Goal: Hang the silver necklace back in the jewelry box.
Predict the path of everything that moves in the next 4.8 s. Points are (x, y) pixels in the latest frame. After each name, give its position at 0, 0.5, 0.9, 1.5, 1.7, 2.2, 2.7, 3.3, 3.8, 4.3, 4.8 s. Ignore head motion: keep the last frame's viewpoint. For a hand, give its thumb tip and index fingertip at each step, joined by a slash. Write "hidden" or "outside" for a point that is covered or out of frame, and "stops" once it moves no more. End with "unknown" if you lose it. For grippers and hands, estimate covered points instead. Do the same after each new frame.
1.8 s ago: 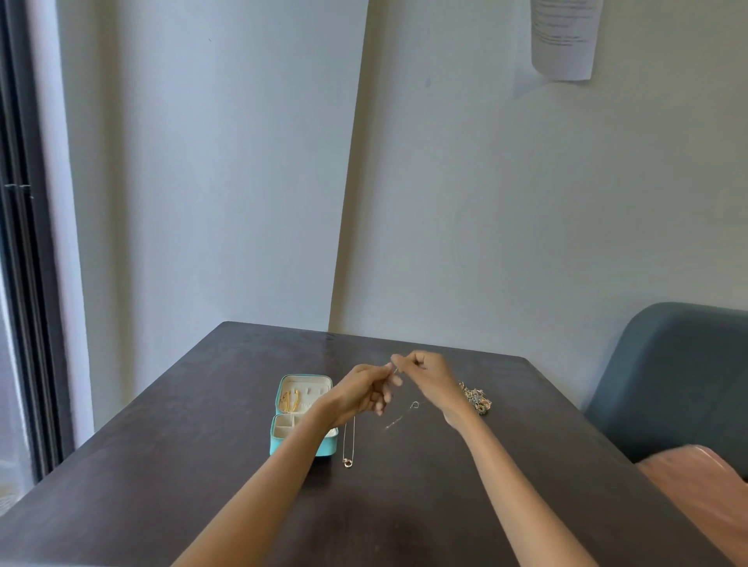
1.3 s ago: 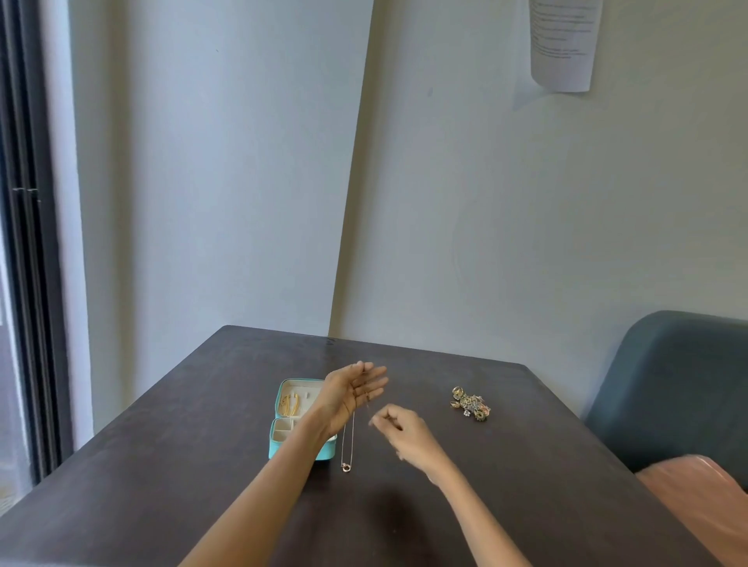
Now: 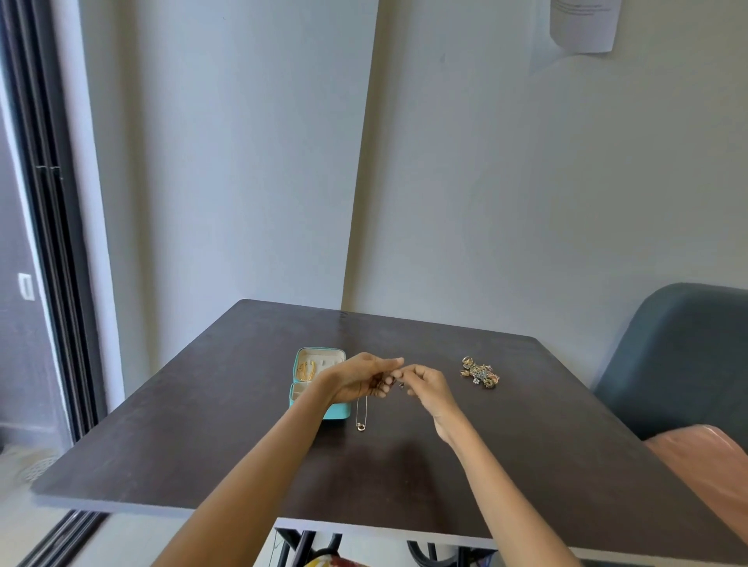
thin silver necklace: (397, 375) (404, 368) (407, 358) (403, 360) (410, 362) (400, 367) (393, 368) (381, 367) (380, 346) (383, 339) (388, 335)
left hand: (405, 363)/(402, 380) (405, 358)/(400, 382) (400, 357)/(401, 372) (395, 335)/(406, 342) (408, 339)/(414, 353) (413, 342)/(409, 328) (404, 341)/(398, 330) (389, 342)/(382, 331) (375, 326)/(378, 338) (374, 327)/(383, 339) (382, 329)/(389, 346)
right hand: (398, 371)/(393, 379) (406, 362)/(402, 368) (423, 355)/(421, 358) (409, 366)/(412, 364) (411, 371)/(416, 367) (394, 375)/(400, 366) (402, 351)/(398, 330) (387, 348)/(382, 343) (392, 323)/(387, 329) (391, 314)/(391, 304) (391, 315)/(392, 305)

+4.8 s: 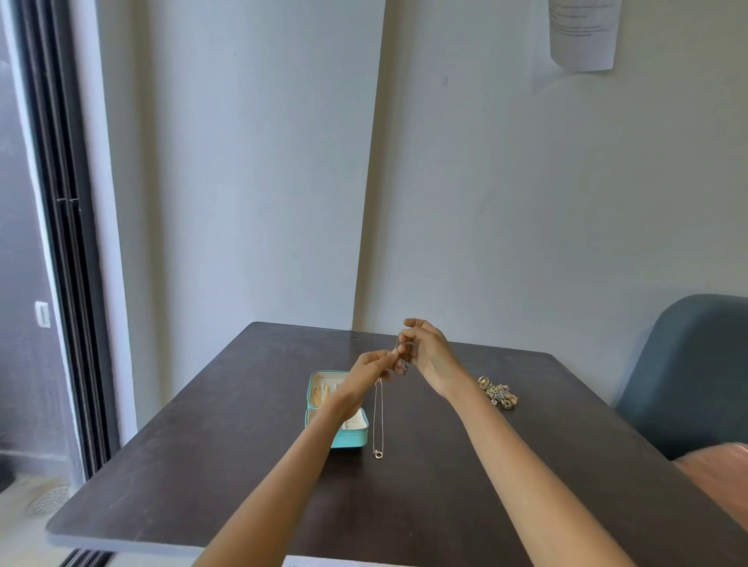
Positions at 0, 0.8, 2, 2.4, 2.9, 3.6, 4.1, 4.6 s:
thin silver necklace: (403, 358) (397, 361) (361, 375) (343, 387) (342, 387) (339, 392) (340, 392) (342, 387)
left hand: (397, 351)/(405, 369) (389, 348)/(395, 344) (359, 356)/(360, 358) (340, 365)/(341, 370) (321, 362)/(319, 361) (317, 377)/(321, 375) (315, 378)/(321, 374) (319, 383)/(323, 374)
right hand: (405, 336)/(406, 326) (399, 346)/(398, 339) (364, 361)/(360, 355) (345, 370)/(344, 374) (344, 373)/(342, 379) (338, 376)/(337, 383) (346, 367)/(346, 378) (360, 380)/(355, 382)

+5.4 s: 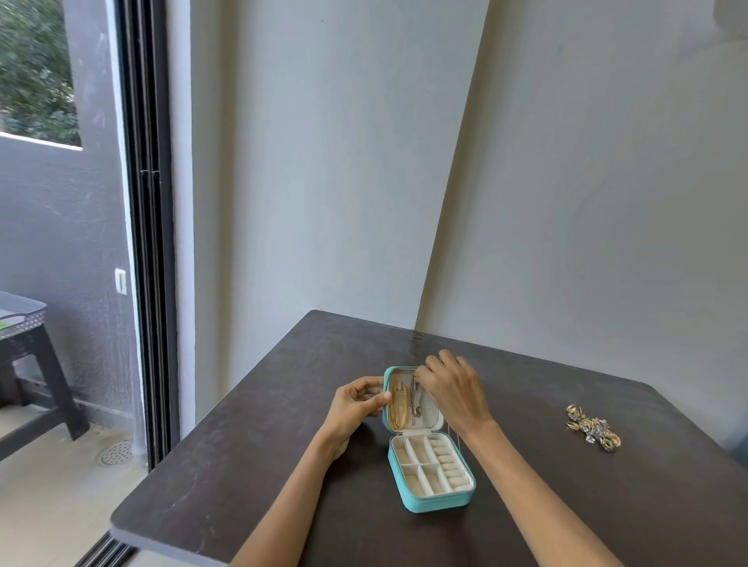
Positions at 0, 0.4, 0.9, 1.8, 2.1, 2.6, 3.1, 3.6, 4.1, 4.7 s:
thin silver necklace: (416, 397) (417, 404) (415, 403) (414, 402) (416, 408) (413, 420) (412, 420) (419, 401) (421, 392) (427, 413)
left hand: (391, 393)/(393, 384) (390, 393)/(392, 385) (391, 394)/(392, 384) (386, 393)/(391, 379) (386, 395)/(393, 379) (384, 392)/(389, 379) (386, 393)/(389, 380) (385, 393)/(390, 379) (386, 394)/(379, 376) (389, 400)/(381, 373)
right hand: (437, 388)/(432, 388) (431, 389)/(427, 387) (417, 379)/(427, 376) (437, 400)/(436, 395) (429, 429)/(422, 417) (419, 432)/(423, 430) (416, 405)/(416, 410) (426, 352)/(420, 358) (429, 349)/(434, 358) (431, 390)/(431, 402)

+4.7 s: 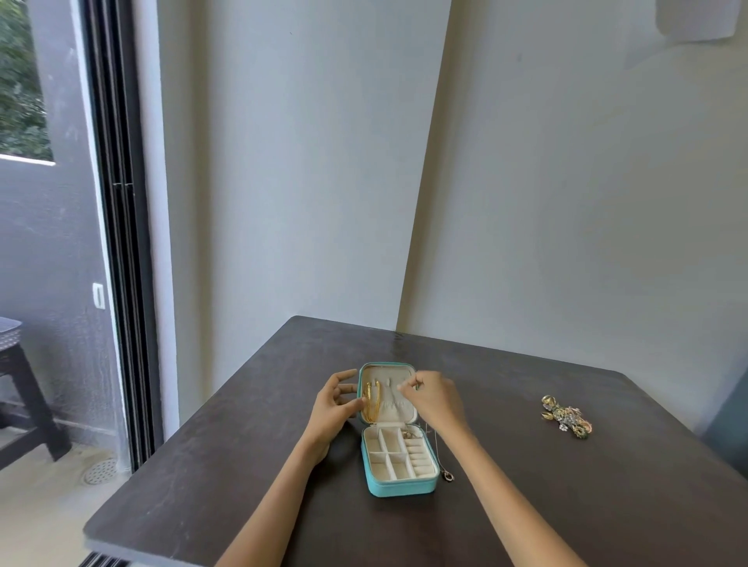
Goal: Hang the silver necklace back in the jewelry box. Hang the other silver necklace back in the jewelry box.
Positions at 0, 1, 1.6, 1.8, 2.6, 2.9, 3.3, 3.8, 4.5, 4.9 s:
thin silver necklace: (402, 409) (396, 399) (393, 380) (398, 390) (395, 398) (394, 396) (400, 390) (402, 368) (405, 359) (420, 368)
left hand: (366, 399)/(358, 373) (364, 401)/(363, 374) (364, 401)/(362, 374) (365, 399)/(362, 374) (366, 400)/(364, 373) (366, 400)/(364, 374) (362, 400)/(359, 378) (387, 358)/(400, 362) (367, 324)/(364, 342) (343, 331)/(347, 352)
right hand: (406, 386)/(406, 399) (392, 364)/(390, 370) (414, 355)/(413, 364) (414, 376)/(415, 382) (397, 373)/(398, 382) (394, 366)/(394, 372) (397, 350)/(397, 353) (403, 334)/(398, 333) (437, 352)/(432, 386) (449, 365)/(477, 390)

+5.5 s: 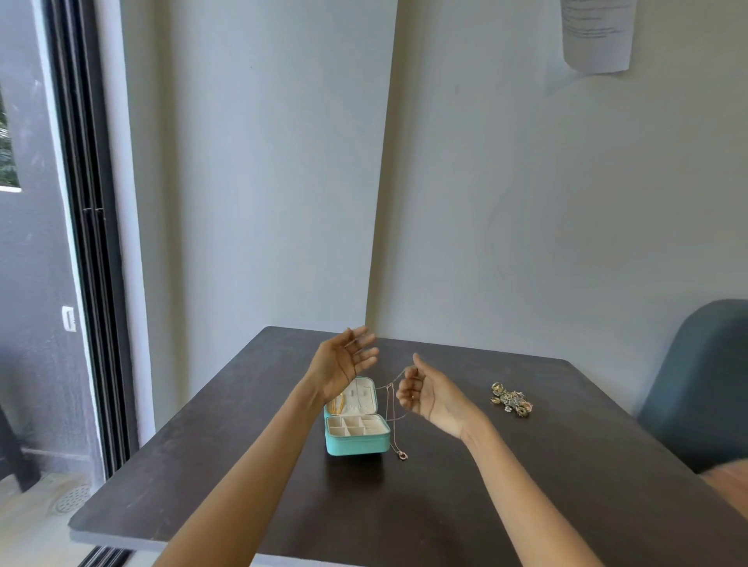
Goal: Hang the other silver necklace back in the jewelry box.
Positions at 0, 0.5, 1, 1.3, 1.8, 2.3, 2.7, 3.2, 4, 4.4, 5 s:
thin silver necklace: (393, 380) (410, 389) (424, 397) (431, 338) (408, 353) (412, 363) (401, 373) (418, 382) (405, 390) (417, 379) (417, 373)
left hand: (356, 330)/(369, 335) (419, 342)/(414, 357) (441, 339)/(440, 359) (413, 297)/(416, 312) (402, 334)/(412, 356) (393, 322)/(396, 334) (402, 354)/(410, 375) (419, 370)/(409, 390) (417, 375)/(409, 394) (423, 368)/(428, 380) (409, 380)/(412, 383)
right hand: (411, 357)/(406, 377) (426, 391)/(424, 405) (451, 356)/(440, 362) (438, 352)/(427, 359) (404, 343)/(405, 361) (419, 364)/(412, 378) (396, 371)/(402, 382) (417, 378)/(411, 378) (404, 387)/(403, 395) (424, 374)/(417, 376) (432, 361)/(436, 355)

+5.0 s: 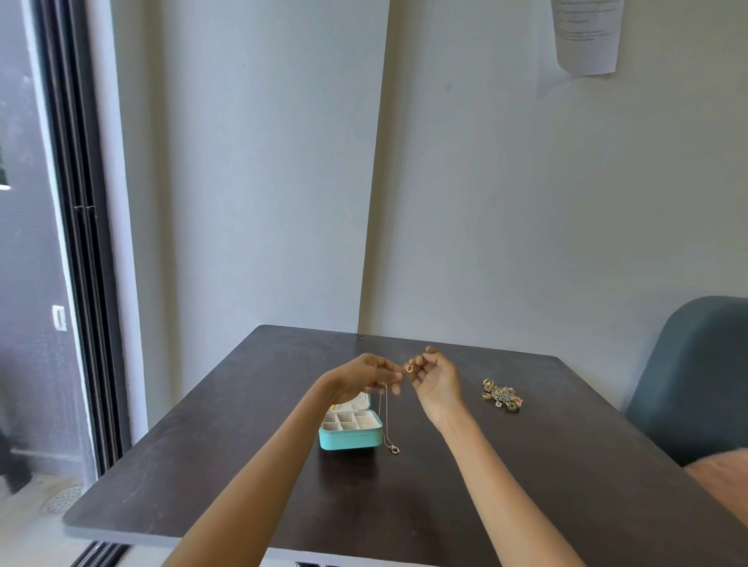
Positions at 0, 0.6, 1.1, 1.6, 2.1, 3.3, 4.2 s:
thin silver necklace: (408, 368) (395, 360) (387, 373) (398, 365) (392, 356) (369, 364) (350, 375)
left hand: (400, 376)/(403, 379) (387, 356)/(389, 366) (393, 368)/(390, 371) (391, 364)/(387, 370) (387, 346)/(389, 337) (368, 350)/(363, 341) (327, 377)/(320, 379)
right hand: (422, 357)/(426, 351) (409, 385)/(401, 372) (394, 378)/(387, 377) (411, 365)/(404, 367) (388, 383)/(387, 383) (369, 355)/(368, 353) (356, 356)/(353, 359)

